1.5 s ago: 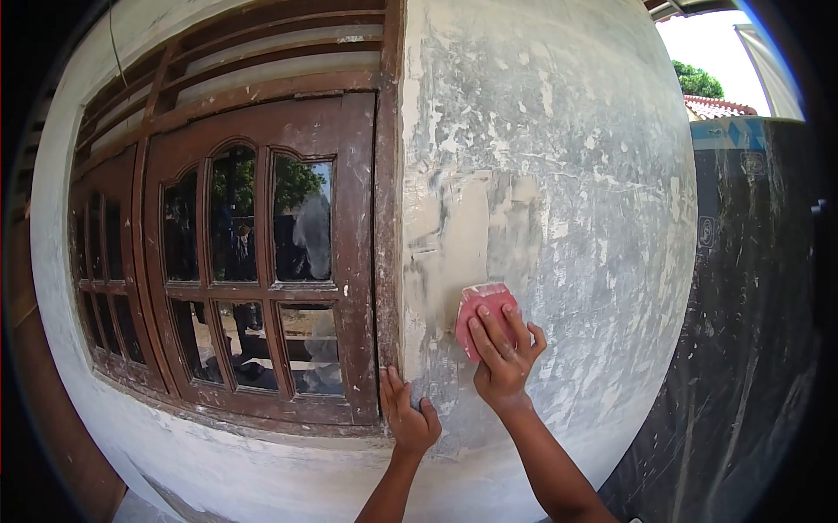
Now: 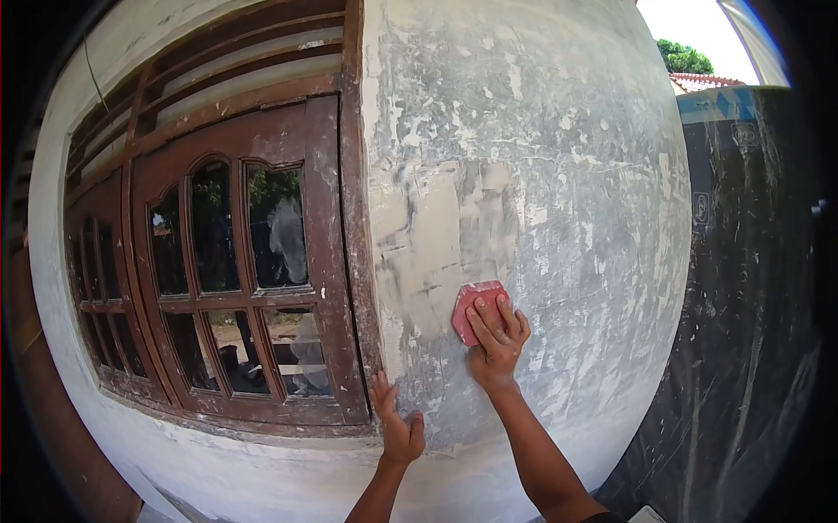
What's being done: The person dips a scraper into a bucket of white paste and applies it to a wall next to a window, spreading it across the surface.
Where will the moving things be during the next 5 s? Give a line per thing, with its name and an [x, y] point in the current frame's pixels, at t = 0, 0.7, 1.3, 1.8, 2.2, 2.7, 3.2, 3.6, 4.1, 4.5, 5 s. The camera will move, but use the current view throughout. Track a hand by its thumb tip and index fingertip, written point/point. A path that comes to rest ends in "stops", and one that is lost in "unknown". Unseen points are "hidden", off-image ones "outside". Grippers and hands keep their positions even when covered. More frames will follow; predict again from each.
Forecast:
pink plastic scraper: [479, 311] [565, 513] outside outside outside outside outside outside outside outside outside
left hand: [417, 410]/[393, 385] [520, 501]/[503, 481] outside outside outside unknown
right hand: [483, 336]/[467, 312] [568, 510]/[565, 506] outside outside outside outside outside outside outside outside outside

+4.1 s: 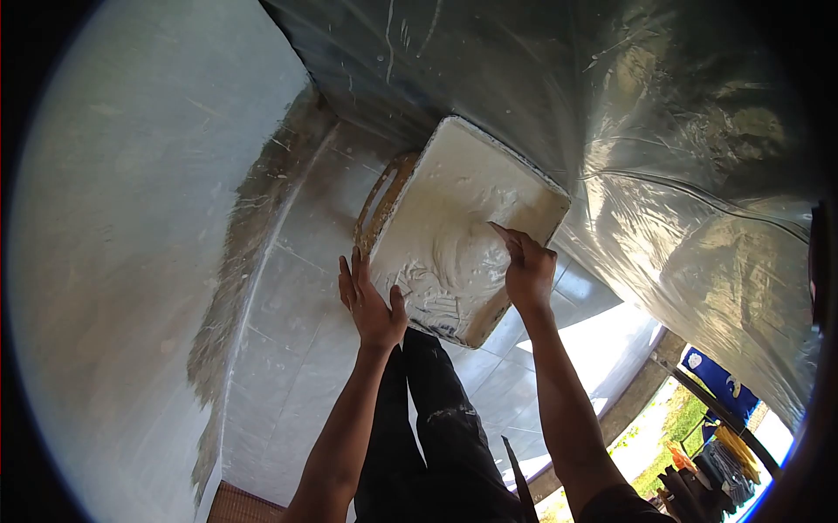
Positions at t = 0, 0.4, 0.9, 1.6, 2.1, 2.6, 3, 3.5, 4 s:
pink plastic scraper: [509, 237] [520, 225] [543, 191] [522, 179] [482, 200] [479, 167] [473, 170] [447, 183] [425, 236]
right hand: [515, 240]/[508, 225] [523, 231]/[516, 215] [538, 205]/[528, 188] [516, 192]/[505, 173] [488, 199]/[478, 185] [485, 181]/[469, 164] [484, 182]/[464, 167] [465, 209]/[439, 195] [454, 252]/[427, 240]

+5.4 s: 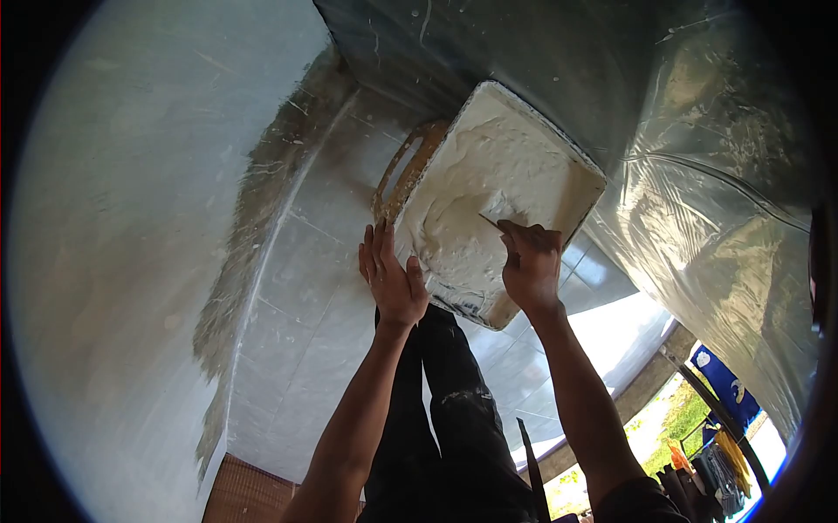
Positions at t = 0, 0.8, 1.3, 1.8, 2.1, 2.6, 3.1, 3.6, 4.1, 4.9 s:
pink plastic scraper: [504, 229] [508, 232] [515, 225] [505, 239] [508, 244] [502, 255] [492, 241] [511, 230] [472, 240] [488, 255]
right hand: [515, 235]/[506, 219] [513, 255]/[502, 234] [518, 243]/[509, 225] [516, 251]/[507, 237] [516, 266]/[507, 243] [512, 266]/[506, 252] [506, 264]/[495, 244] [519, 252]/[512, 236] [493, 257]/[476, 234] [504, 275]/[492, 256]

